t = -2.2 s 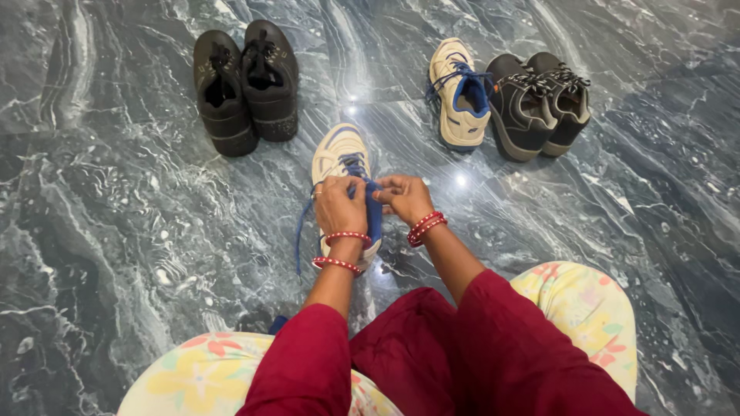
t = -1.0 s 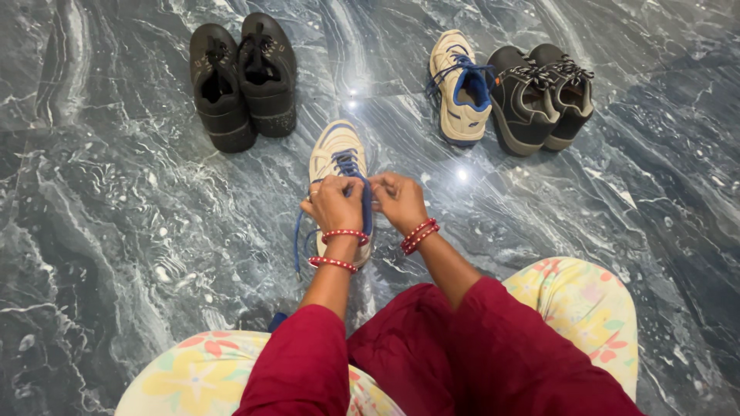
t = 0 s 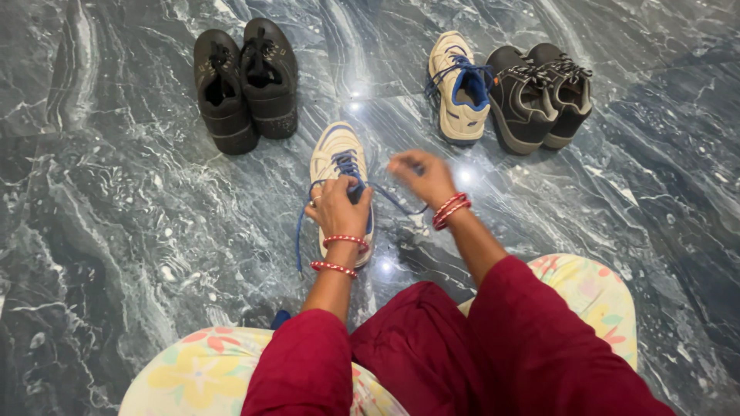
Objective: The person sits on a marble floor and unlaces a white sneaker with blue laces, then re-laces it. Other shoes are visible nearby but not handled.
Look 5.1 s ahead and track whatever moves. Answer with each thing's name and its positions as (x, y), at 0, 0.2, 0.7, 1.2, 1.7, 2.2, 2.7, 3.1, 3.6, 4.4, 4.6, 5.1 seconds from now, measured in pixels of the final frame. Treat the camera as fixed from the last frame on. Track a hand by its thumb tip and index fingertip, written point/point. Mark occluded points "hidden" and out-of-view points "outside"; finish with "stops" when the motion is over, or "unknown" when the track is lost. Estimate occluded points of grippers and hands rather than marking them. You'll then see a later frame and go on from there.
left hand: (370, 191)/(356, 185) (368, 193)/(357, 187) (321, 166)/(318, 163) (327, 177)/(332, 160) (342, 149)/(331, 169) (292, 156)/(302, 158) (332, 173)/(333, 163) (334, 167)/(336, 158) (322, 165)/(325, 157) (289, 176)/(278, 175) (285, 182)/(274, 182) (298, 154)/(299, 152)
right hand: (396, 168)/(398, 162) (371, 185)/(372, 187) (423, 144)/(419, 155) (415, 120)/(399, 138) (350, 172)/(337, 156) (338, 164)/(335, 170) (340, 165)/(332, 152) (332, 156)/(334, 158) (352, 129)/(345, 139) (405, 145)/(405, 155) (416, 155)/(417, 163) (417, 155)/(419, 163)

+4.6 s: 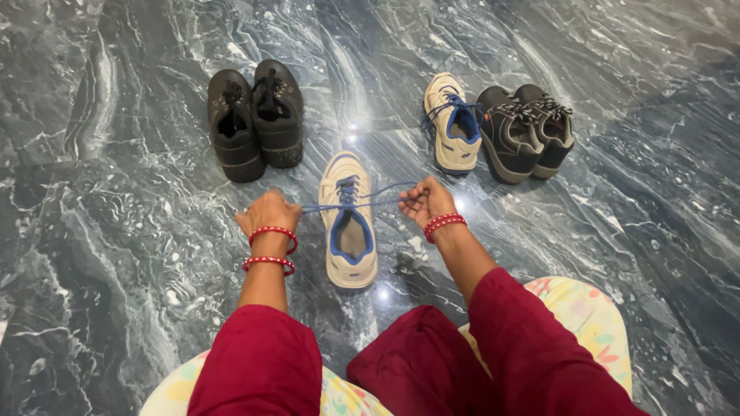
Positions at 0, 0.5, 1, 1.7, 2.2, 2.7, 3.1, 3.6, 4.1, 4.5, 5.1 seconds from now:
white sneaker with blue laces: (348, 221) (348, 220) (349, 221) (354, 225) (354, 230) (355, 232) (354, 231) (355, 229) (356, 226) (355, 232) (355, 236)
left hand: (295, 209)/(284, 209) (308, 183)/(309, 180) (311, 217)/(309, 203) (332, 186)/(339, 192) (338, 188)/(345, 186) (348, 196)/(347, 193) (351, 192)/(343, 194) (350, 201)/(351, 195) (352, 199)/(353, 211) (346, 212)/(347, 209) (352, 210)/(355, 210)
right hand: (421, 183)/(422, 191) (422, 183)/(424, 191) (424, 191)/(429, 185) (380, 183)/(369, 187) (364, 190)/(360, 183) (358, 188)/(353, 189) (359, 194)/(350, 193) (361, 196)/(354, 194) (366, 196)/(359, 194) (355, 206)/(351, 199) (361, 212)/(365, 205)

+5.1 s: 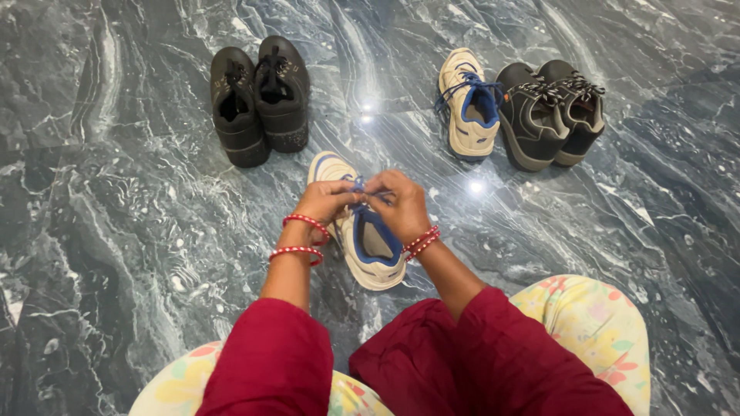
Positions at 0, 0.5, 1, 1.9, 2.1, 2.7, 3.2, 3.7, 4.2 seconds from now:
white sneaker with blue laces: (361, 223) (357, 222) (357, 224) (356, 221) (356, 222) (352, 222) (358, 224) (352, 207) (339, 94)
left hand: (358, 196)/(361, 196) (354, 184)/(354, 186) (333, 191)/(335, 191) (330, 188)/(334, 197) (343, 192)/(341, 197) (351, 189)/(350, 196) (373, 235)/(348, 256) (375, 250)/(357, 249) (340, 127)/(333, 131)
right hand: (367, 198)/(371, 191) (371, 197)/(371, 189) (383, 205)/(385, 199) (395, 211)/(392, 212) (376, 231)/(391, 228) (359, 239)/(370, 239) (383, 239)/(415, 239) (399, 243)/(407, 249) (373, 128)/(383, 131)

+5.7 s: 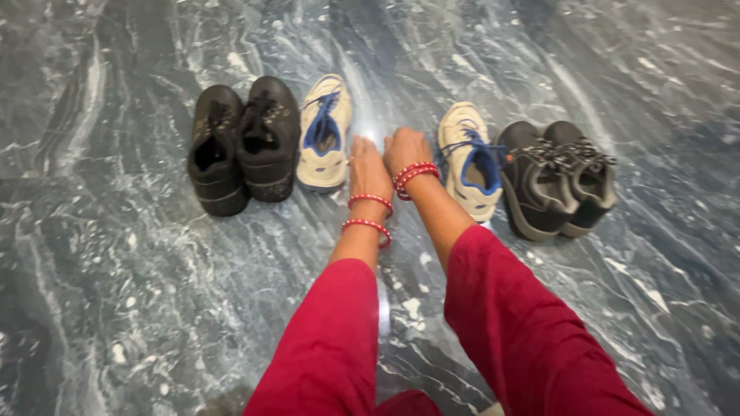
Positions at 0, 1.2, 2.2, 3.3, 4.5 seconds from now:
white sneaker with blue laces: (469, 161) (440, 178) (363, 300) (367, 270) (372, 267)
left hand: (373, 147)/(365, 139) (436, 207)/(422, 203) (330, 285)/(330, 277) (333, 260)/(345, 256) (346, 266)/(357, 255)
right hand: (388, 137)/(398, 145) (438, 213)/(446, 219) (362, 321)/(365, 318) (444, 268)/(435, 268) outside

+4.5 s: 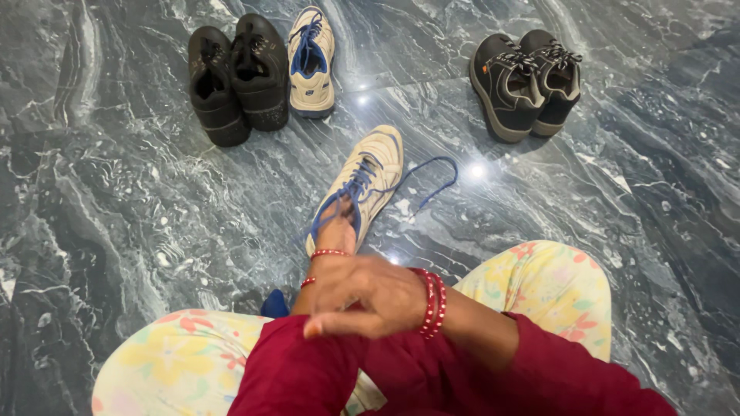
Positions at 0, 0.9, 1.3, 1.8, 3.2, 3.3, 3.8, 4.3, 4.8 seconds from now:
white sneaker with blue laces: (358, 191) (365, 194) (364, 193) (365, 192) (377, 194) (378, 198) (356, 194) (359, 193) (359, 205)
left hand: (338, 197)/(348, 190) (344, 197)/(367, 197) (344, 195)/(358, 193) (372, 209)/(373, 192) (388, 216)/(387, 196) (390, 217)/(388, 196) (362, 206)/(356, 176) (367, 214)/(356, 194) (359, 203)/(359, 177)
right hand: (334, 304)/(330, 306) (375, 183)/(377, 193) (384, 190)/(384, 185) (382, 190)/(383, 189) (383, 188)/(383, 196) (387, 188)/(391, 204) (372, 160)/(371, 156) (349, 192)/(360, 185) (354, 168)/(348, 145)

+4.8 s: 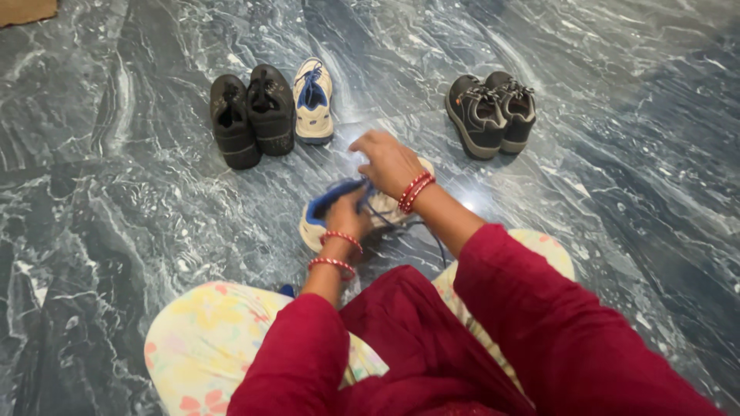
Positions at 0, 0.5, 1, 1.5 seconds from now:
white sneaker with blue laces: (363, 206) (362, 220) (390, 235) (390, 204)
left hand: (363, 209)/(363, 187) (363, 210)/(370, 196) (392, 231)/(402, 213) (392, 192)/(408, 172)
right hand: (360, 170)/(355, 153) (381, 196)/(377, 191) (455, 135)/(440, 113) (433, 195)/(425, 178)

